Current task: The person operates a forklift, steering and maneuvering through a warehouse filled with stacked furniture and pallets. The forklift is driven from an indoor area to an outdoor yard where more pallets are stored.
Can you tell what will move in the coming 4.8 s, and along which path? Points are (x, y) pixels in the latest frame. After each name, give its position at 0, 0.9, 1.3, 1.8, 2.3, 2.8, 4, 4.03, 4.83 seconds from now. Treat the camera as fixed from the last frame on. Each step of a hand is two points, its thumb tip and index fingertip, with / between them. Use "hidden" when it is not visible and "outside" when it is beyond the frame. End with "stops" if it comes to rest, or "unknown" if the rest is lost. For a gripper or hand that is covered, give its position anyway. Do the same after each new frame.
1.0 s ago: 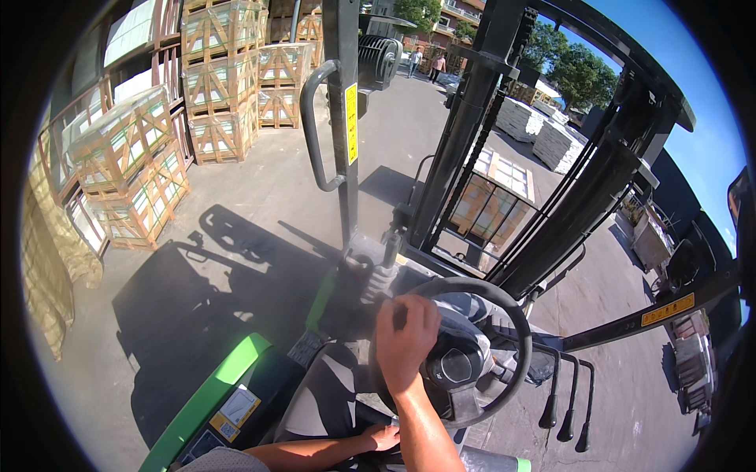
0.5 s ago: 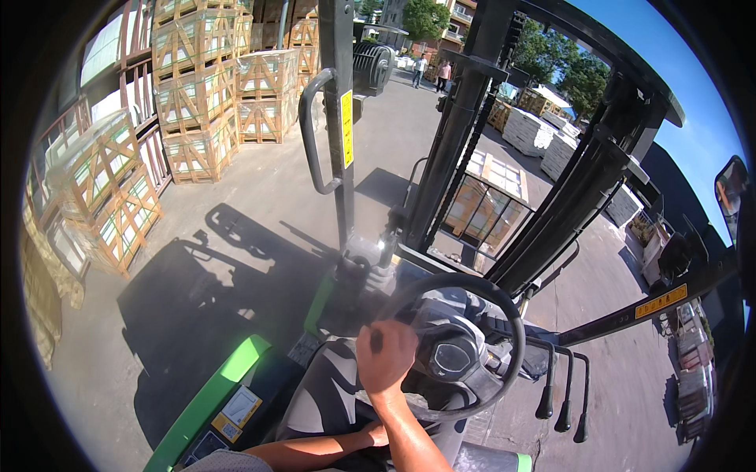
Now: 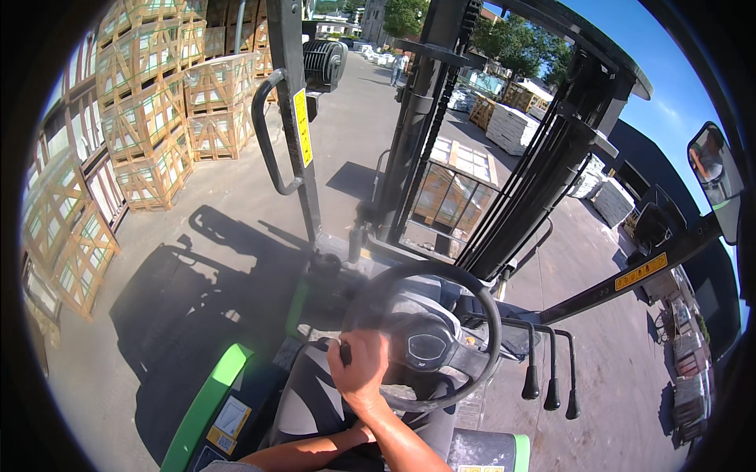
black forklift steering wheel: (423, 336) (437, 214) (453, 186) (430, 188) (437, 172) (447, 157) (456, 131) (457, 130) (450, 139)
right hand: (335, 342)/(342, 336) (374, 212)/(381, 207) (396, 183)/(403, 178) (374, 186)/(381, 179) (389, 171)/(395, 166) (406, 152)/(411, 148) (456, 114)/(459, 114) (457, 114)/(460, 114) (469, 128)/(472, 128)

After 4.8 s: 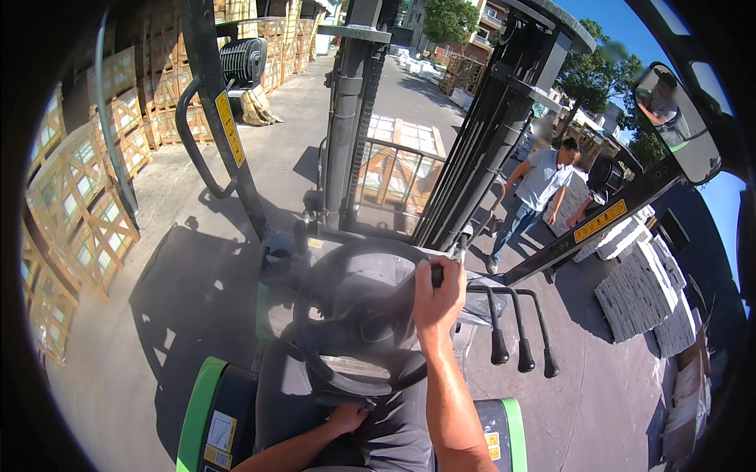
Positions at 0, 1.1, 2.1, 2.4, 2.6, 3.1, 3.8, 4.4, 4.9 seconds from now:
black forklift steering wheel: (371, 317) (404, 234) (431, 180) (429, 167) (428, 163) (426, 150) (406, 134) (404, 122) (405, 120)
left hand: (367, 410)/(361, 414) (396, 343)/(389, 349) (425, 275)/(422, 276) (423, 256)/(422, 260) (424, 242)/(423, 246) (417, 231)/(416, 238) (399, 210)/(394, 218) (397, 196)/(393, 204) (398, 191)/(394, 198)
right hand: (423, 265)/(433, 264) (454, 245)/(459, 245) (471, 189)/(471, 190) (466, 176)/(468, 176) (464, 170)/(468, 171) (450, 147)/(454, 151) (432, 138)/(435, 139) (428, 126)/(430, 125) (429, 122)/(430, 122)

